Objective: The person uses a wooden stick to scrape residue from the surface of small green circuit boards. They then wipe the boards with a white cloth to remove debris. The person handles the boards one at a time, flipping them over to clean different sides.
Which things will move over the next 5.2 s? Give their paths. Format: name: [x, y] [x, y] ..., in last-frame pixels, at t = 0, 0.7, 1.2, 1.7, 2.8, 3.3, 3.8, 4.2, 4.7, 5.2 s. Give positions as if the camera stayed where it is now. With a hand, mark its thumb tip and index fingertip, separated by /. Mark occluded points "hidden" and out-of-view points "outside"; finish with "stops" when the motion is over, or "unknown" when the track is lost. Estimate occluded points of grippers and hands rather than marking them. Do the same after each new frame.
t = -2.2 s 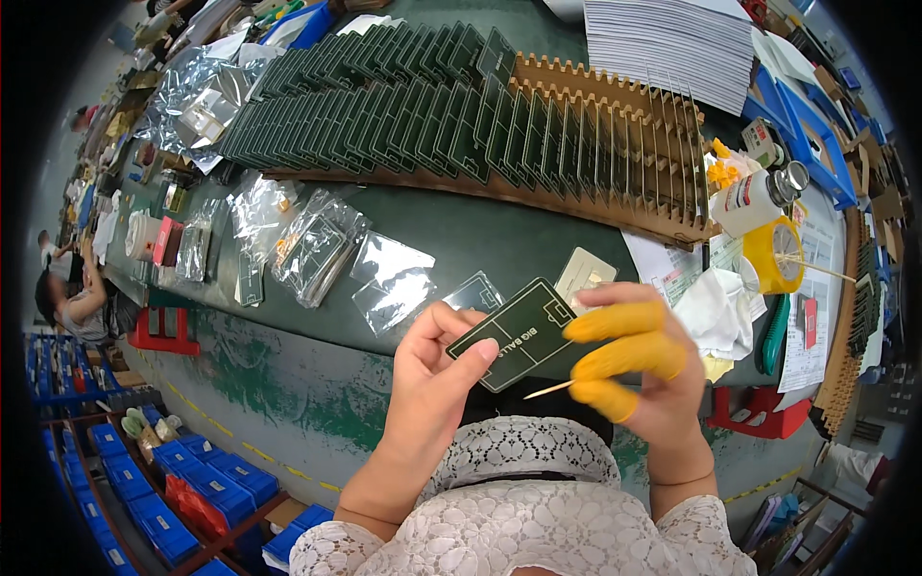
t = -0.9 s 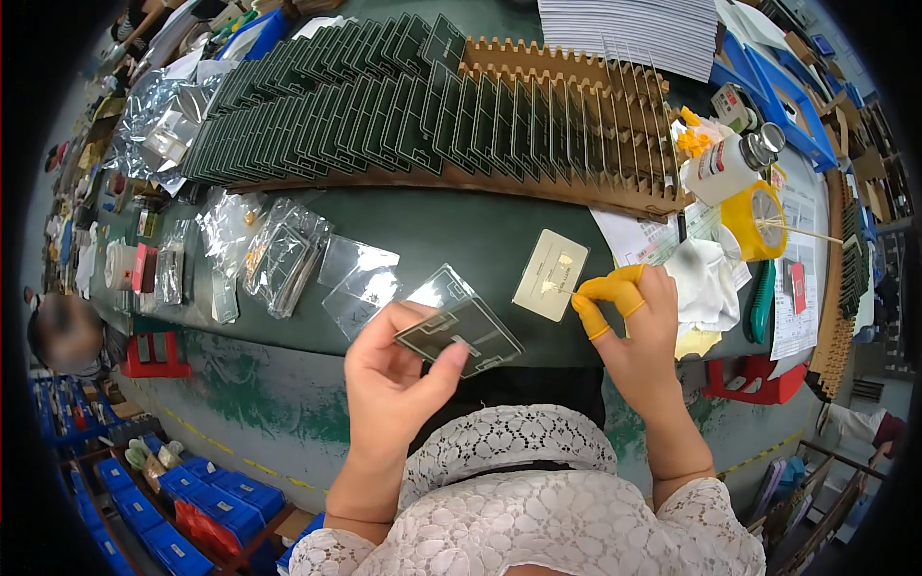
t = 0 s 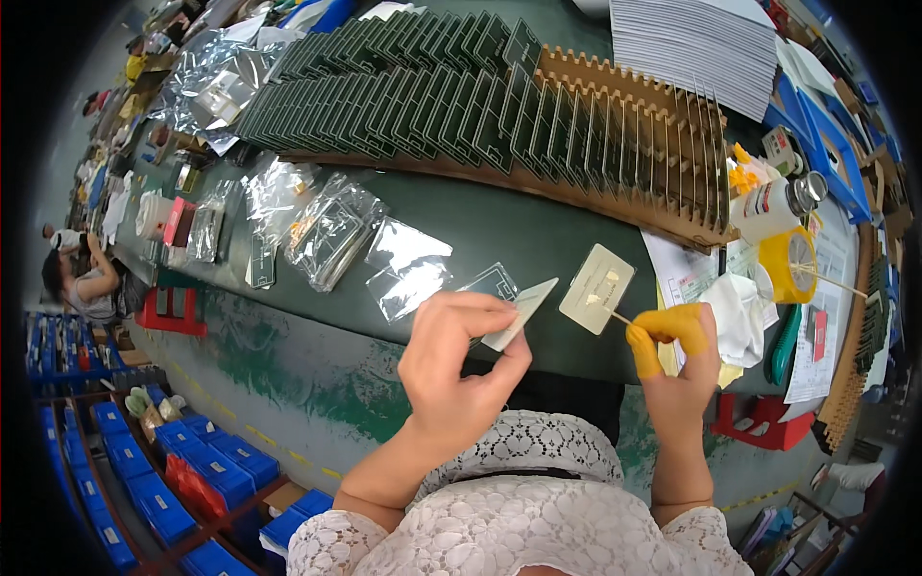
green card with soccer pitch print: [520, 314] [528, 310] [529, 310] [529, 310] [528, 313] [529, 315] [526, 318] [524, 325] [512, 328] [482, 304]
small wooden stick: [617, 315] [556, 354] [552, 354] [554, 353] [556, 353] [555, 355] [550, 360] [570, 346] [592, 341] [611, 310]
left hand: [510, 330]/[503, 321] [514, 330]/[516, 318] [515, 330]/[515, 318] [516, 328]/[514, 317] [515, 329]/[514, 322] [515, 330]/[514, 323] [520, 336]/[512, 323] [517, 343]/[506, 328] [523, 345]/[496, 340] [466, 302]/[471, 260]
right hand: [626, 335]/[642, 327] [565, 376]/[585, 358] [563, 374]/[580, 357] [562, 377]/[580, 358] [561, 376]/[582, 354] [560, 376]/[580, 355] [558, 378]/[579, 357] [578, 367]/[600, 347] [596, 363]/[622, 345] [621, 332]/[638, 324]

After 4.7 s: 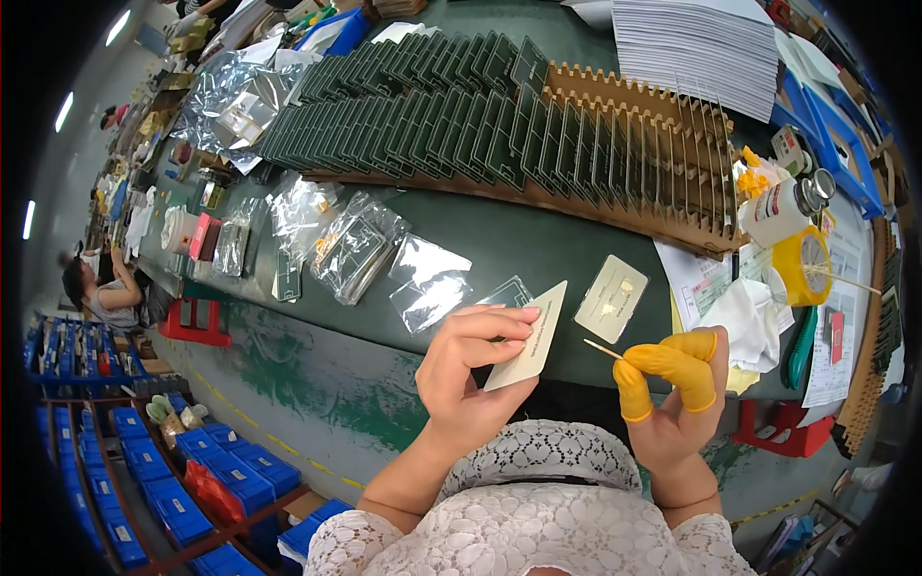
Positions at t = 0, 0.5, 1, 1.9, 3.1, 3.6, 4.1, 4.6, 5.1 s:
green card with soccer pitch print: [529, 338] [500, 315] [474, 327] [449, 313] [462, 318] [510, 329] [564, 354] [589, 379] [606, 386]
small wooden stick: [605, 350] [627, 321] [628, 322] [633, 326] stops
white wiping cloth: [743, 323] [743, 323] [743, 323] [743, 323] [763, 331] [833, 236] [814, 222] [815, 238] [684, 333]
left hand: [539, 355]/[513, 350] [484, 314]/[489, 274] [453, 330]/[465, 305] [435, 313]/[430, 279] [453, 315]/[447, 277] [502, 330]/[503, 291] [564, 355]/[559, 332] [592, 384]/[585, 369] [604, 398]/[602, 377]
right hand: [610, 372]/[633, 353] [637, 342]/[652, 333] [637, 342]/[650, 332] [663, 347]/[682, 329] [781, 349]/[785, 333] [827, 250]/[833, 231] [828, 225]/[827, 208] [819, 256]/[822, 231] [679, 385]/[685, 369]

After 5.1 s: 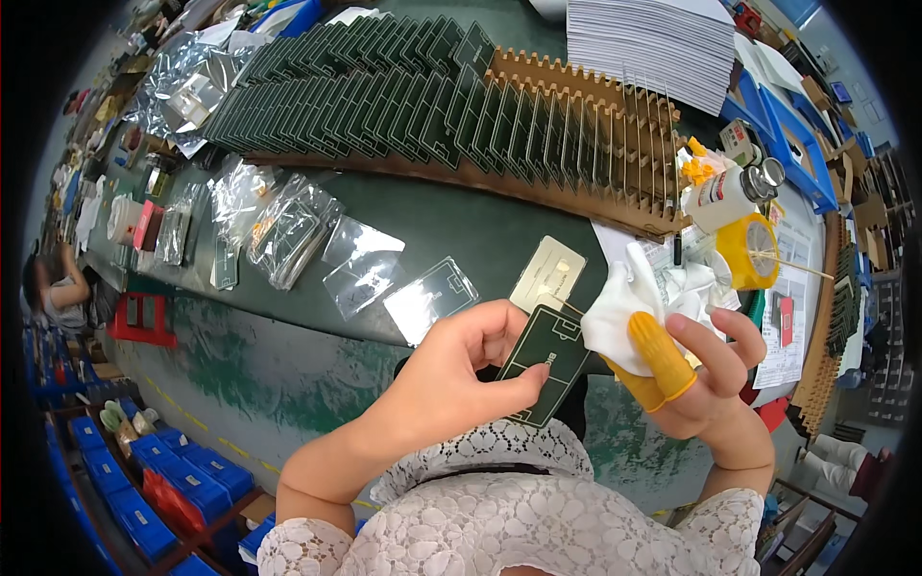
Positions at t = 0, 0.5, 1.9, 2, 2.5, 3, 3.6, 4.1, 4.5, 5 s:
green card with soccer pitch print: [543, 364] [531, 377] [492, 331] [497, 334] [489, 334] [484, 337] [508, 356] [524, 366] [548, 389] [550, 382]
white wiping cloth: [624, 310] [576, 327] [677, 262] [699, 269] [708, 268] [755, 272] [759, 230] [751, 245] [641, 289] [587, 289]
left hand: [542, 376]/[539, 355] [544, 381]/[539, 357] [494, 332]/[494, 310] [493, 337]/[492, 308] [483, 343]/[476, 307] [477, 344]/[466, 318] [502, 359]/[506, 336] [522, 371]/[520, 350] [550, 387]/[562, 373] [550, 383]/[560, 366]
right hand: [620, 362]/[626, 346] [591, 376]/[576, 370] [704, 253]/[695, 235] [717, 253]/[712, 236] [741, 262]/[743, 251] [807, 255]/[792, 229] [774, 216]/[771, 193] [770, 239]/[767, 208] [638, 339]/[630, 336] [597, 353]/[590, 346]

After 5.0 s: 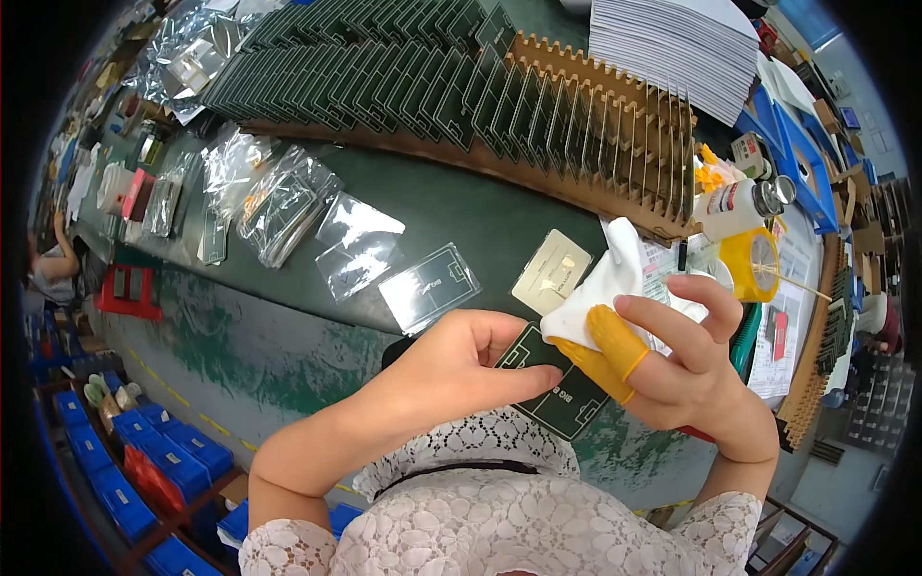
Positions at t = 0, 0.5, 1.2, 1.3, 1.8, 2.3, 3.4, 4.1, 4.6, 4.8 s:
green card with soccer pitch print: [553, 382] [539, 365] [516, 336] [510, 329] [495, 318] [498, 328] [537, 358] [563, 399] [559, 388] [550, 376]
white wiping cloth: [599, 288] [603, 292] [651, 329] [652, 334] [677, 282] [742, 332] [766, 238] [614, 311] [625, 312] [641, 314]
left hand: [554, 383]/[564, 366] [544, 362]/[553, 343] [518, 325]/[522, 291] [498, 321]/[500, 283] [483, 328]/[488, 280] [484, 331]/[484, 286] [531, 357]/[536, 338] [557, 407]/[554, 392] [569, 384]/[560, 380] [547, 374]/[556, 355]
right hand: [602, 355]/[599, 348] [607, 353]/[606, 351] [661, 330]/[659, 300] [670, 321]/[666, 289] [719, 283]/[716, 278] [808, 294]/[759, 262] [785, 232]/[784, 204] [622, 368]/[618, 362] [631, 366]/[626, 361] [644, 360]/[635, 353]

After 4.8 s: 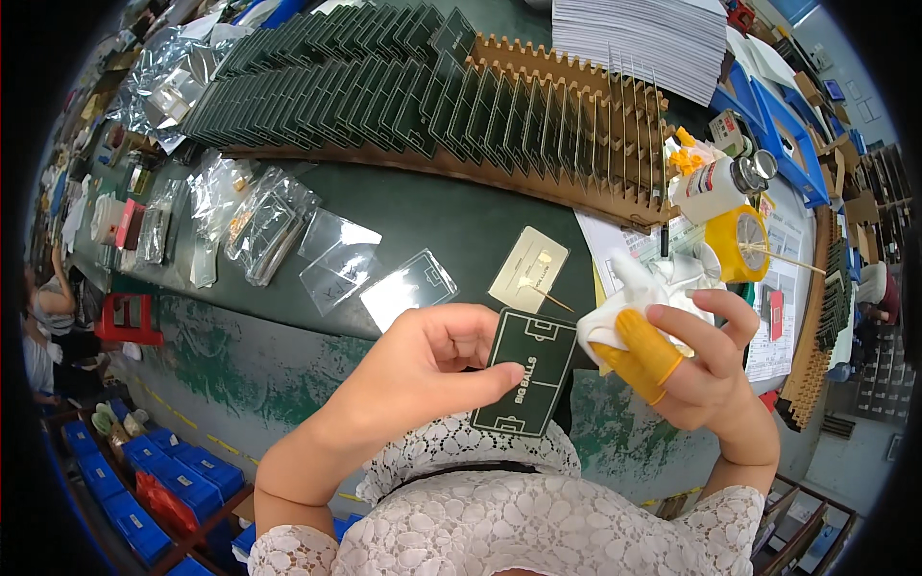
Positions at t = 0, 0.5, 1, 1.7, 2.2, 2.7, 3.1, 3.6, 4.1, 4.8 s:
green card with soccer pitch print: [524, 374] [491, 348] [470, 340] [478, 341] [468, 341] [463, 345] [485, 344] [494, 344] [508, 345] [515, 350]
white wiping cloth: [617, 305] [674, 306] [686, 277] [650, 296] [717, 332] [737, 329] [764, 218] [755, 208] [659, 283] [617, 298]
left hand: [520, 373]/[530, 352] [477, 340]/[482, 310] [462, 356]/[465, 301] [471, 358]/[477, 298] [461, 355]/[466, 294] [455, 360]/[460, 296] [474, 358]/[474, 298] [484, 347]/[484, 293] [501, 347]/[496, 287] [508, 352]/[500, 292]
right hand: [625, 352]/[612, 345] [701, 293]/[704, 269] [722, 260]/[709, 252] [680, 339]/[682, 318] [730, 311]/[733, 310] [765, 306]/[759, 284] [764, 240]/[765, 217] [767, 202]/[763, 182] [662, 309]/[672, 291] [616, 341]/[627, 336]

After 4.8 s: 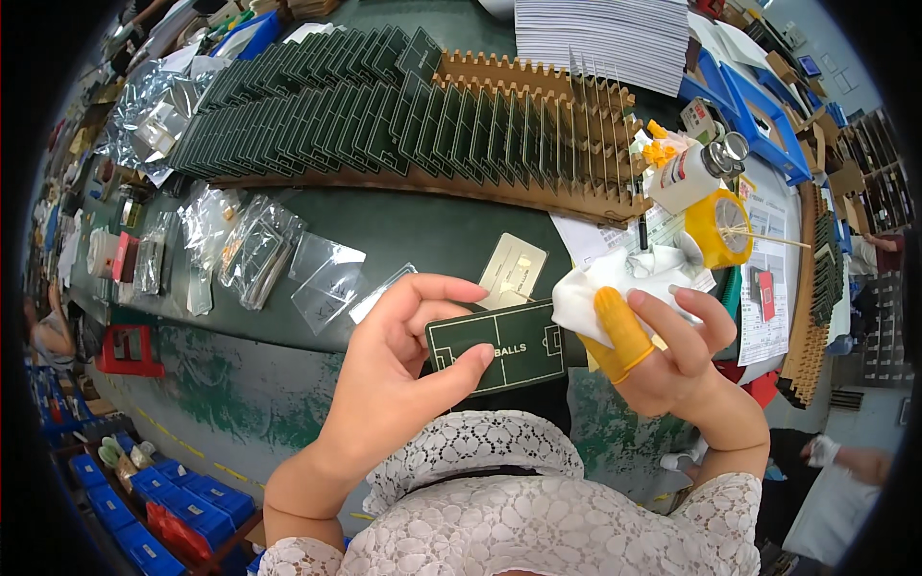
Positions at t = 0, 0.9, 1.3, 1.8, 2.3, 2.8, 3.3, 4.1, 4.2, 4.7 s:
green card with soccer pitch print: [497, 350] [497, 336] [510, 358] [518, 379] [523, 395] [524, 390] [530, 391] [463, 316] [464, 309] [463, 298]
white wiping cloth: [595, 292] [612, 305] [613, 302] [603, 306] [607, 341] [595, 339] [573, 322] [629, 322] [648, 305] [625, 320]
left hand: [490, 353]/[478, 296] [491, 341]/[482, 286] [503, 362]/[486, 333] [529, 375]/[527, 355] [538, 400]/[530, 382] [536, 392]/[527, 375] [543, 385]/[531, 370] [461, 299]/[464, 284] [458, 295]/[463, 278] [454, 292]/[446, 278]
right hand: [598, 334]/[609, 328] [627, 309]/[613, 278] [625, 298]/[618, 268] [622, 305]/[619, 270] [595, 374]/[602, 358] [592, 378]/[592, 366] [579, 368]/[578, 353] [627, 350]/[626, 332] [641, 331]/[635, 306] [642, 302]/[637, 278]

